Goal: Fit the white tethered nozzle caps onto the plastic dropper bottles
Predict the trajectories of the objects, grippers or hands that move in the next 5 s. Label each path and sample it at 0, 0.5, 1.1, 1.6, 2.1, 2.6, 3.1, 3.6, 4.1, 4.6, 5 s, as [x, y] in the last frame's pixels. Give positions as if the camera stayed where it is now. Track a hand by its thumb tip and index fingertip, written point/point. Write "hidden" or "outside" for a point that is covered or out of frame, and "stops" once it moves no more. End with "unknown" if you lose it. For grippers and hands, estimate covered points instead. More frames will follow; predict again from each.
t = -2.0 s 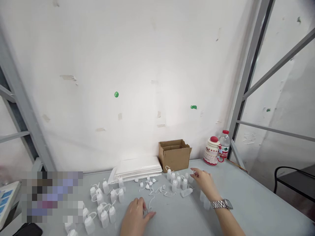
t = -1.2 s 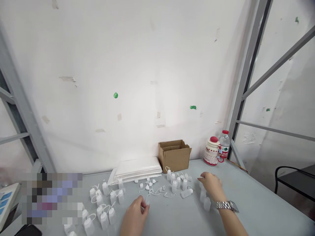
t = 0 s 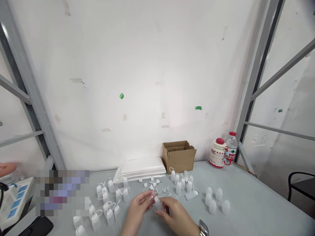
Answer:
translucent plastic dropper bottle: [158, 204] [159, 203] [159, 203] [158, 202] [158, 204] [158, 209] [158, 211] [157, 203] [158, 206] [159, 201] [158, 201]
left hand: [154, 196]/[154, 192] [156, 195]/[158, 192] [156, 198]/[160, 196] [156, 202]/[164, 197] [157, 200]/[164, 198] [153, 198]/[161, 197] [156, 200]/[162, 201] [156, 198]/[162, 193] [157, 202]/[162, 198] [153, 197]/[160, 189] [153, 197]/[160, 193]
right hand: [158, 211]/[157, 207] [159, 209]/[158, 206] [156, 208]/[155, 204] [153, 205]/[157, 216] [152, 209]/[154, 215] [158, 207]/[155, 218] [158, 210]/[155, 221] [152, 209]/[150, 215] [153, 211]/[150, 211] [153, 206]/[155, 216] [155, 208]/[155, 216]

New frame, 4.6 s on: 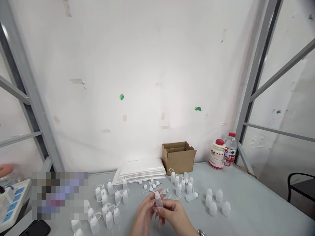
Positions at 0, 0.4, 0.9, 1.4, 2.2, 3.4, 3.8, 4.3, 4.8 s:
translucent plastic dropper bottle: [159, 203] [158, 203] [158, 205] [160, 200] [162, 203] [160, 204] [161, 203] [168, 189] [165, 194]
white tethered nozzle cap: [157, 194] [156, 195] [157, 196] [158, 192] [157, 194] [157, 196] [157, 194] [166, 181] [163, 186]
left hand: [153, 199]/[160, 191] [153, 199]/[160, 195] [155, 199]/[163, 199] [156, 198]/[157, 189] [155, 198]/[160, 192] [160, 201]/[162, 194] [158, 198]/[162, 192] [152, 196]/[151, 185] [150, 189]/[150, 183]
right hand: [154, 208]/[156, 218] [155, 210]/[155, 218] [158, 210]/[159, 221] [156, 204]/[156, 211] [159, 208]/[161, 209] [159, 207]/[160, 212] [157, 208]/[160, 212] [165, 192]/[168, 197] [162, 198]/[165, 202]

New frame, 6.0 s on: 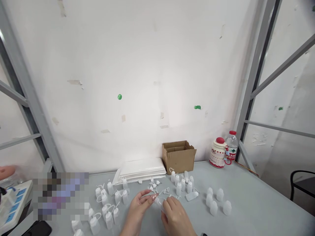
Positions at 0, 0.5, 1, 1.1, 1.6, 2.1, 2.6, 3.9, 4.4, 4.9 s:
translucent plastic dropper bottle: [159, 205] [160, 203] [160, 201] [160, 201] [160, 202] [162, 203] [159, 203] [154, 211] [158, 204] [158, 205]
white tethered nozzle cap: [156, 199] [156, 197] [154, 195] [154, 196] [154, 197] [156, 199] [153, 198] [147, 210] [152, 199] [153, 199]
left hand: [154, 195]/[151, 191] [154, 195]/[153, 190] [153, 192]/[152, 189] [153, 192]/[153, 189] [153, 193]/[152, 191] [155, 195]/[154, 190] [152, 193]/[151, 190] [155, 194]/[153, 200] [152, 193]/[153, 193] [153, 193]/[152, 183]
right hand: [169, 209]/[163, 213] [158, 205]/[159, 211] [157, 201]/[157, 205] [158, 202]/[157, 203] [163, 206]/[158, 199] [164, 192]/[164, 207] [160, 200]/[160, 208] [159, 216]/[156, 213] [157, 207]/[158, 208] [161, 194]/[158, 213]

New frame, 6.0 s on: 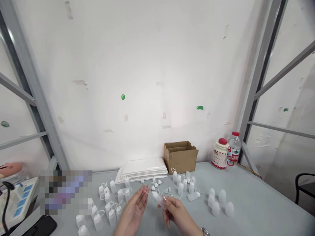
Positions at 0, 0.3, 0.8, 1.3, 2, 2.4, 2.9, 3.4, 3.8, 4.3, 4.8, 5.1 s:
translucent plastic dropper bottle: [160, 201] [160, 200] [159, 200] [160, 200] [158, 201] [159, 201] [172, 199] [206, 175] [201, 184] stops
white tethered nozzle cap: [155, 194] [154, 195] [153, 196] [154, 196] [154, 196] [154, 197] [168, 194] [205, 172] [201, 177] stops
left hand: [143, 190]/[144, 186] [148, 190]/[149, 188] [148, 191]/[150, 188] [149, 191]/[150, 188] [152, 191]/[152, 191] [150, 191]/[152, 191] [153, 189]/[155, 188] [154, 203]/[161, 199] [152, 201]/[156, 203] [154, 200]/[156, 202] [153, 199]/[157, 195] [153, 198]/[157, 195]
right hand: [163, 196]/[159, 210] [163, 196]/[161, 208] [163, 197]/[161, 207] [164, 197]/[162, 207] [162, 199]/[163, 212] [162, 198]/[162, 211] [166, 195]/[164, 195] [205, 173]/[204, 170] [201, 178]/[201, 178] [212, 185]/[212, 186] [213, 182]/[213, 187] [214, 183]/[212, 187]

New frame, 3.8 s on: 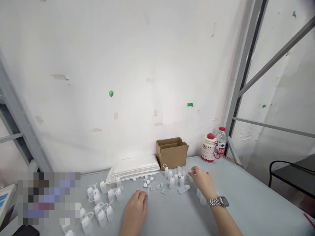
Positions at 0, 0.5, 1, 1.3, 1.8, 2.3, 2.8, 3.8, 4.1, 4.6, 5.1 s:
translucent plastic dropper bottle: [200, 185] [200, 185] [200, 184] [199, 183] [181, 190] [159, 197] [151, 205] [153, 198] stops
left hand: [144, 198]/[148, 199] [145, 196]/[148, 199] [145, 196]/[149, 192] [145, 195]/[149, 192] [148, 190]/[147, 186] [148, 189]/[147, 190] [147, 189]/[145, 190] [150, 191]/[149, 193] [151, 193]/[151, 193] [149, 191]/[150, 191] [148, 194]/[153, 189]
right hand: [191, 171]/[191, 172] [200, 177]/[201, 179] [202, 175]/[201, 179] [202, 175]/[201, 179] [195, 164]/[195, 167] [161, 197]/[158, 200] [154, 208]/[153, 205] [152, 197]/[153, 191] [152, 196]/[153, 194] [154, 201]/[152, 198] [153, 200]/[151, 203]

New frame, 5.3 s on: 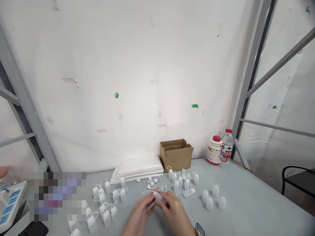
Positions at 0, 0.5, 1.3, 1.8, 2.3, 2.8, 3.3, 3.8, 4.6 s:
translucent plastic dropper bottle: [159, 198] [158, 198] [158, 200] [159, 205] [154, 200] [154, 201] [154, 202] [162, 187] [162, 187]
white tethered nozzle cap: [155, 193] [153, 195] [155, 192] [155, 194] [151, 192] [150, 192] [150, 196] [160, 180] [159, 181]
left hand: [153, 196]/[158, 190] [153, 196]/[157, 192] [152, 196]/[159, 192] [154, 196]/[161, 193] [150, 196]/[157, 190] [150, 195]/[157, 191] [155, 199]/[159, 193] [144, 192]/[145, 186] [144, 190]/[150, 190]
right hand: [158, 201]/[154, 197] [160, 201]/[156, 193] [156, 198]/[158, 211] [158, 202]/[155, 212] [156, 202]/[152, 208] [154, 206]/[153, 207] [151, 206]/[153, 206] [160, 192]/[161, 194] [161, 191]/[160, 193]

